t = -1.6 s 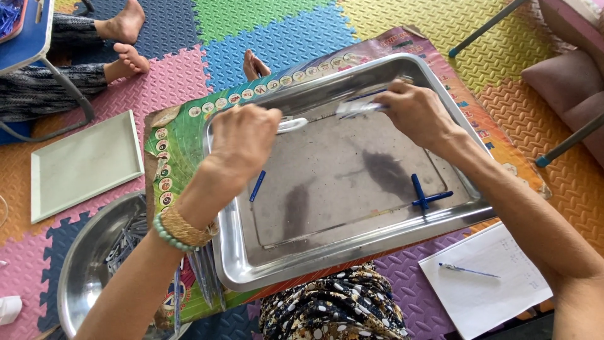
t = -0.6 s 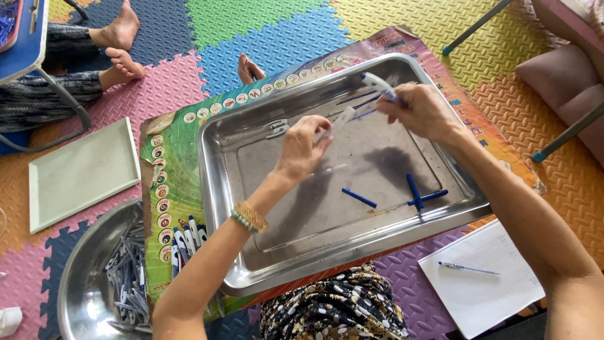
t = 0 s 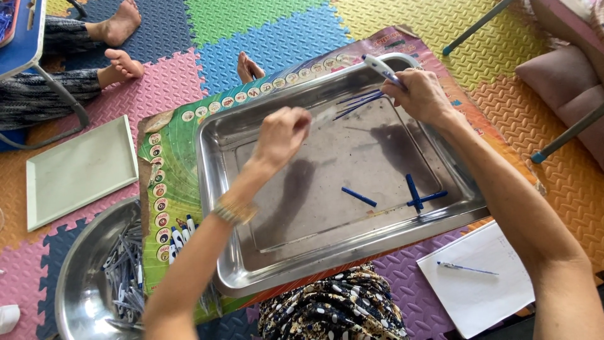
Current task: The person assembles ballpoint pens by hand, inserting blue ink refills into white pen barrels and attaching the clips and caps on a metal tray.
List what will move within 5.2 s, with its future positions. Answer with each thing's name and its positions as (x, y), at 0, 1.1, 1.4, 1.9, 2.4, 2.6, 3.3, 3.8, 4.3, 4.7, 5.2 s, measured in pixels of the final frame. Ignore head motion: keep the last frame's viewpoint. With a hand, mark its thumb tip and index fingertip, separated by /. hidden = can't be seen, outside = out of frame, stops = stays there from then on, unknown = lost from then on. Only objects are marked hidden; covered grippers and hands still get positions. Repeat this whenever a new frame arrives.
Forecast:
white and blue ballpoint pen with barcode: (389, 75) (389, 95) (401, 119) (365, 152) (384, 164) (355, 188) (350, 190) (350, 180) (352, 178) (355, 181) (353, 237)
clear pen barrel with white clip: (307, 123) (257, 146) stops
white and blue ballpoint pen: (172, 271) (172, 271) (170, 287) (160, 287) (213, 246) (247, 238) (271, 229) (275, 228) (280, 228) (280, 226) (286, 221)
left hand: (308, 132)/(311, 125) (220, 161)/(211, 140) (179, 262)/(167, 241) (172, 271)/(165, 248) (218, 223)/(219, 192) (267, 227)/(264, 190) (288, 226)/(290, 199) (291, 228)/(292, 201) (293, 226)/(296, 201) (295, 223)/(296, 199) (300, 218)/(299, 197)
right hand: (383, 91)/(390, 96) (380, 108)/(376, 95) (382, 128)/(375, 121) (362, 165)/(368, 166) (344, 180)/(334, 199) (306, 216)/(303, 212) (292, 211)/(294, 203) (290, 208)/(291, 202) (295, 204)/(297, 198) (297, 204)/(302, 199) (299, 215)/(303, 217)

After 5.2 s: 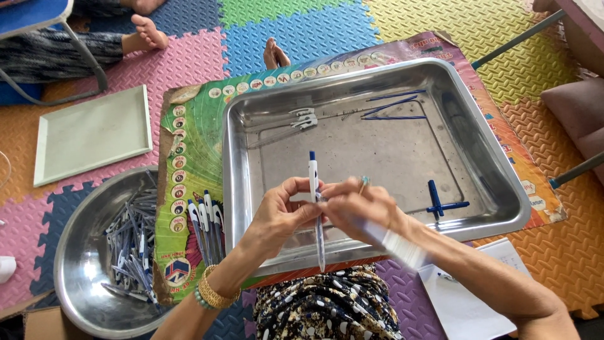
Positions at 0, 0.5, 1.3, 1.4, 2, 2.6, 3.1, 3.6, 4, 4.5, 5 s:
white and blue ballpoint pen with barcode: (379, 235) (381, 126) (474, 126) (482, 112) (449, 157) (437, 102) (424, 102) (426, 134) (426, 160) (471, 154) (387, 214)
white and blue ballpoint pen: (317, 210) (321, 211) (318, 223) (333, 215) (332, 164) (332, 131) (298, 143) (279, 141) stops
white and blue ballpoint pen: (197, 232) (197, 232) (197, 232) (197, 232) hidden hidden hidden hidden (196, 256) (173, 245) (298, 250)
thin blue ink refill: hidden hidden hidden (409, 192) (367, 160) (389, 122) stops
dark blue pen plunger: hidden hidden (448, 169) (450, 162) (446, 189) (421, 173) stops
left hand: (326, 209)/(325, 189) (330, 214)/(339, 182) (332, 222)/(350, 179) (348, 215)/(365, 173) (344, 180)/(345, 170) (337, 144)/(338, 137) (306, 147)/(313, 139) (246, 148)/(242, 125) (197, 247)/(182, 233) (187, 239)/(181, 220) (299, 245)/(309, 217)
right hand: (326, 206)/(330, 208) (354, 154)/(341, 153) (456, 144)/(466, 168) (460, 136)/(463, 161) (451, 174)/(461, 180) (431, 123)/(437, 120) (426, 112)/(424, 101) (426, 148)/(427, 138) (423, 176)/(419, 167) (455, 165)/(429, 179) (335, 232)/(338, 219)

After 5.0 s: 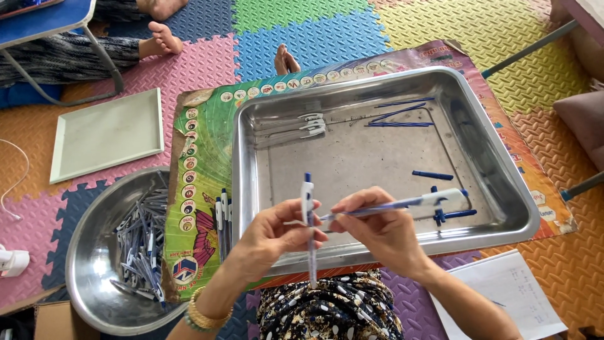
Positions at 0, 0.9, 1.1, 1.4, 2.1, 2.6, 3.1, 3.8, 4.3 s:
white and blue ballpoint pen with barcode: (394, 205) (357, 290) (418, 204) (360, 171) (427, 170) (402, 138) (434, 107) (434, 110) (394, 133)
white and blue ballpoint pen: (310, 229) (313, 227) (316, 240) (324, 257) (317, 245) (330, 144) (283, 140) (308, 153) (292, 158)
thin blue ink refill: hidden hidden hidden hidden hidden (387, 167) (386, 125) (403, 125) hidden
dark blue pen plunger: hidden hidden hidden hidden (433, 203) (400, 215) stops
left hand: (308, 234)/(318, 208) (318, 233)/(324, 207) (320, 244)/(333, 221) (328, 257)/(342, 212) (325, 244)/(342, 223) (365, 176)/(358, 159) (283, 146)/(296, 140) (346, 148)/(349, 146) (279, 160)/(280, 143)
right hand: (344, 222)/(346, 209) (323, 238)/(322, 235) (363, 201)/(355, 201) (347, 200)/(348, 209) (429, 184)/(442, 191) (378, 157)/(368, 170) (408, 126)/(406, 133) (425, 119)/(432, 129) (403, 139)/(399, 136)

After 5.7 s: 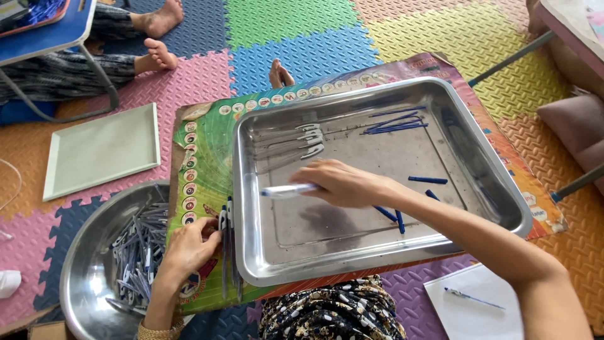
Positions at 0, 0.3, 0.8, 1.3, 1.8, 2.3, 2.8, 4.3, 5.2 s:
white and blue ballpoint pen with barcode: (300, 190) (364, 214) (444, 201) (382, 224) (384, 224) (385, 226) (364, 302) (405, 194) (395, 180)
white and blue ballpoint pen: (224, 247) (227, 245) (204, 233) (293, 233) (301, 232) (303, 237) (310, 240) (313, 299) (319, 292)
thin blue ink refill: hidden hidden hidden hidden hidden hidden hidden (345, 236) (369, 232)
dark blue pen plunger: hidden hidden hidden hidden hidden hidden hidden (433, 224) (420, 225)
left hand: (221, 234)/(215, 220) (231, 237)/(224, 224) (207, 229)/(205, 207) (301, 243)/(300, 206) (310, 243)/(309, 211) (311, 245)/(313, 218) (315, 245)/(318, 222) (318, 300)/(340, 246) (330, 290)/(359, 242)
right hand: (303, 191)/(290, 183) (358, 215)/(331, 199) (401, 196)/(372, 218) (323, 238)/(327, 228) (318, 230)/(325, 224) (318, 232)/(328, 228) (320, 250)/(317, 243) (417, 206)/(418, 203) (390, 212)/(385, 221)

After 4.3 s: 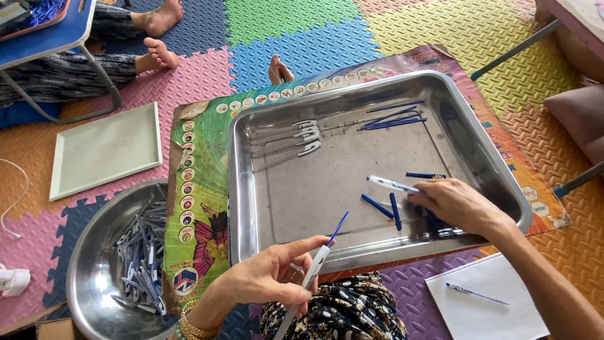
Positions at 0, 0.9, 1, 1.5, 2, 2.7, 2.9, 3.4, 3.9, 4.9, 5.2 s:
white and blue ballpoint pen with barcode: (401, 187) (387, 173) (419, 146) (448, 134) (423, 100) (422, 162) (422, 164) (421, 166) (433, 180) (431, 226) (433, 222)
white and blue ballpoint pen: (302, 293) (307, 287) (296, 270) (271, 171) (263, 167) (271, 160) (271, 161) (282, 164) (286, 168) stops
white and blue ballpoint pen: (187, 237) (187, 237) (187, 237) (187, 237) (187, 237) (187, 237) (187, 237) (187, 237) (187, 237) (215, 257) (193, 257)
thin blue ink refill: (337, 229) (360, 227) (367, 203) (403, 167) (396, 136) stops
dark blue pen plunger: (430, 217) (409, 218) stops
left hand: (309, 294)/(333, 240) (319, 284)/(351, 236) (310, 266)/(340, 220) (290, 174)/(285, 175) (271, 165)/(275, 164) (322, 150)/(326, 152) (325, 136)/(328, 139) (283, 161)/(286, 164) (226, 197)/(220, 176) (227, 250)/(217, 223) (215, 246)/(210, 234)
right hand: (413, 199)/(414, 196) (382, 205)/(378, 214) (404, 179)/(398, 188) (435, 150)/(436, 160) (425, 117)/(427, 116) (423, 177)/(418, 163) (422, 180)/(416, 168) (421, 180)/(414, 174) (426, 194)/(415, 182) (413, 242)/(382, 244) (416, 242)/(383, 247)

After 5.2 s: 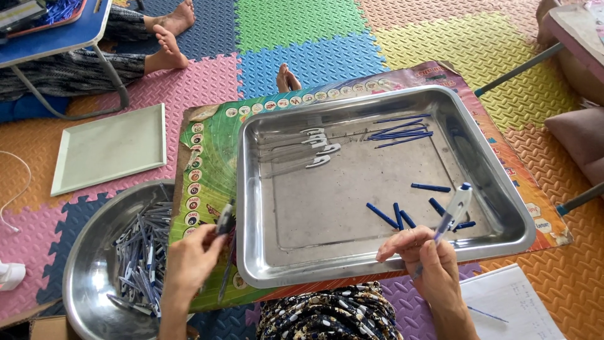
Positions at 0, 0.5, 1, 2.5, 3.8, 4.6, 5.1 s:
white and blue ballpoint pen with barcode: (445, 223) (443, 240) (377, 245) (382, 236) (384, 242) (438, 264) (388, 221)
white and blue ballpoint pen: (217, 241) (267, 247) (297, 255) (308, 257) (312, 258) (306, 256) (322, 273)
left hand: (222, 242)/(218, 230) (270, 255)/(274, 227) (305, 262)/(308, 232) (316, 260)/(319, 230) (320, 259)/(323, 230) (314, 259)/(321, 230) (330, 278)/(345, 261)
right hand: (428, 242)/(395, 247) (390, 242)/(381, 256) (318, 255)/(323, 243) (323, 245)/(326, 239) (324, 247)/(329, 245) (369, 242)/(364, 249) (352, 237)/(332, 226)

